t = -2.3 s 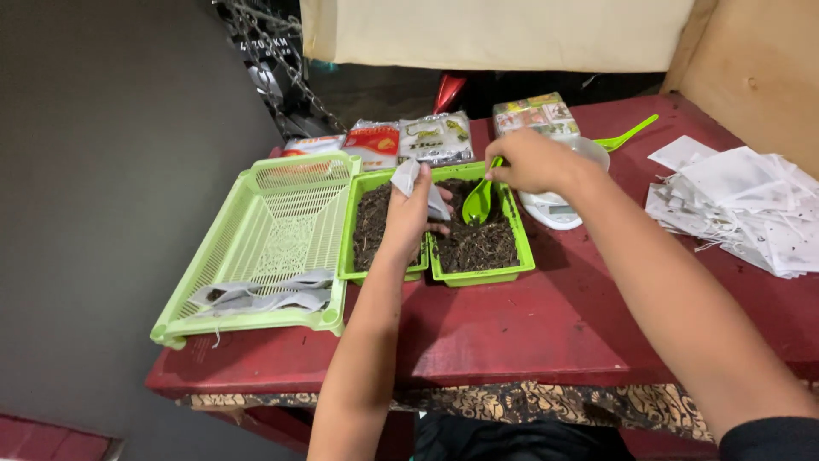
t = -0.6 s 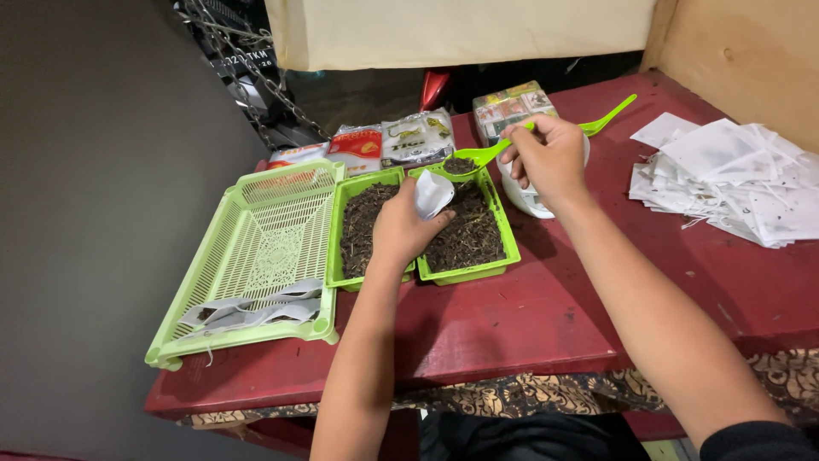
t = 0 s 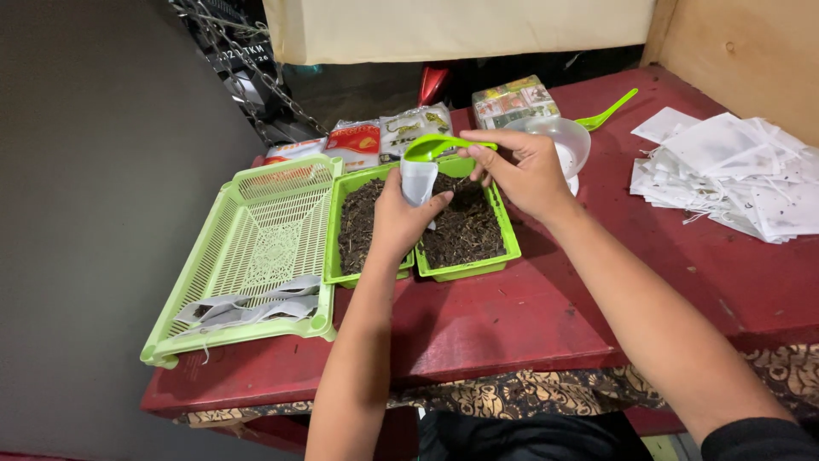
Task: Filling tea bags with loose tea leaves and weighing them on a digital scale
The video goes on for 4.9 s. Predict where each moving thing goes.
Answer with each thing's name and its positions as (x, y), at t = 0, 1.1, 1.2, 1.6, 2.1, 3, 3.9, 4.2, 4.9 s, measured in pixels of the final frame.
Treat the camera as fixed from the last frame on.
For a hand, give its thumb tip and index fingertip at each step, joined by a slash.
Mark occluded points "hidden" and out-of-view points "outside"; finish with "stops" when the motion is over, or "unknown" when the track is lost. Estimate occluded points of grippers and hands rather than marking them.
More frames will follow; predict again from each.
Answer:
white drawstring tea bag: (418, 183) (410, 170) (409, 171) (415, 174) (429, 182) (429, 183) (423, 181) (416, 179) (400, 166)
green plastic spoon: (445, 145) (471, 186) (471, 186) (467, 184) (479, 146) (452, 139) (461, 197) (466, 196) (459, 185)
left hand: (452, 194)/(416, 174) (438, 183)/(404, 161) (438, 182)/(404, 160) (433, 192)/(407, 165) (441, 204)/(418, 171) (442, 203)/(417, 172) (443, 193)/(411, 170) (437, 188)/(405, 170) (430, 180)/(396, 163)
right hand: (472, 148)/(463, 134) (472, 189)/(464, 184) (469, 190)/(464, 188) (480, 177)/(470, 185) (508, 136)/(497, 133) (488, 139)/(473, 129) (453, 206)/(459, 199) (459, 198)/(461, 199) (461, 289)/(462, 251)

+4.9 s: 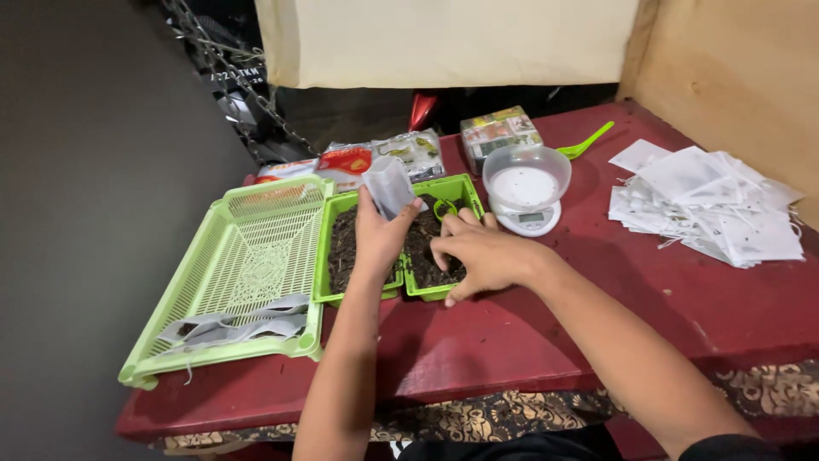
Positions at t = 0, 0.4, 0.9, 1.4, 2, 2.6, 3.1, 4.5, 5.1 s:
white drawstring tea bag: (390, 187) (398, 183) (420, 187) (421, 196) (430, 201) (424, 198) (446, 213) (442, 219) (439, 221)
left hand: (419, 201)/(386, 184) (422, 201)/(393, 178) (438, 208)/(417, 196) (421, 191)/(415, 187) (438, 200)/(430, 195) (429, 196)/(424, 193) (448, 230)/(438, 216) (441, 230)/(439, 219) (448, 237)/(445, 219)
right hand: (448, 308)/(449, 270) (440, 292)/(450, 267) (438, 209)/(436, 205) (442, 211)/(439, 195) (438, 199)/(443, 199) (433, 221)/(435, 204) (444, 212)/(439, 194) (430, 223)/(421, 199) (428, 226)/(418, 205)

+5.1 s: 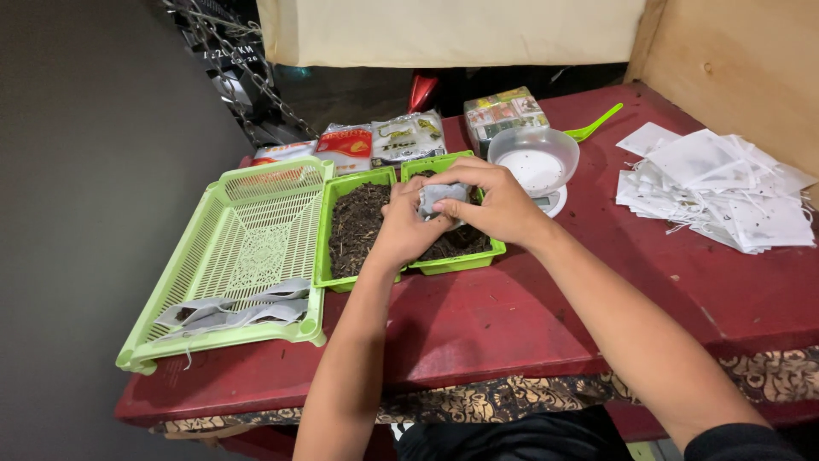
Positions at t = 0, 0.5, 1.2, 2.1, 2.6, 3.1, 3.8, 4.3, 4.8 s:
white drawstring tea bag: (444, 201) (446, 195) (464, 152) (474, 156) (428, 186) (436, 179) (432, 189) (430, 191) (440, 184)
left hand: (453, 219)/(450, 200) (449, 211)/(443, 187) (446, 185)/(429, 179) (452, 189)/(429, 174) (409, 165)/(416, 163) (422, 168)/(419, 180) (419, 170)/(414, 184) (417, 174)/(412, 187) (421, 170)/(424, 177)
right hand: (433, 206)/(424, 184) (439, 195)/(431, 173) (471, 151)/(490, 137) (471, 152)/(486, 143) (435, 198)/(441, 197) (440, 182)/(442, 174) (564, 234)/(546, 218) (554, 223)/(549, 226) (544, 218)/(525, 224)

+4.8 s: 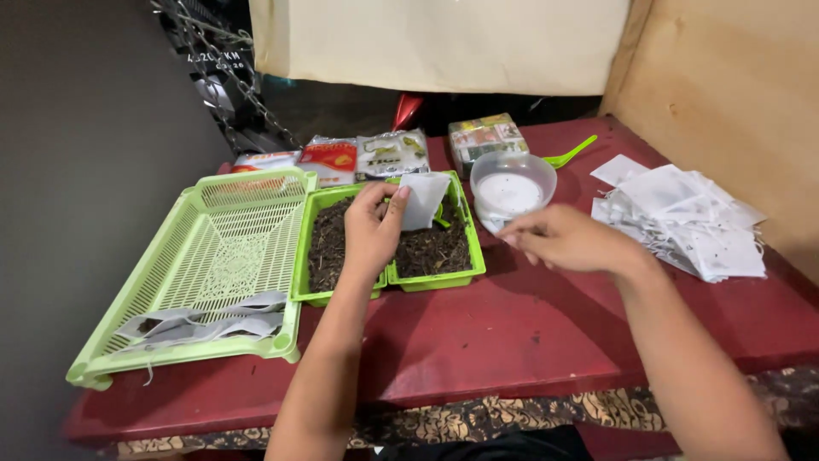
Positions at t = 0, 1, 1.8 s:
white drawstring tea bag: (421, 201) (443, 193) (507, 185)
left hand: (403, 186)/(405, 193) (414, 190)/(420, 192) (479, 177)/(490, 168)
right hand: (519, 239)/(501, 244) (471, 194)/(468, 192) (531, 188)/(521, 185)

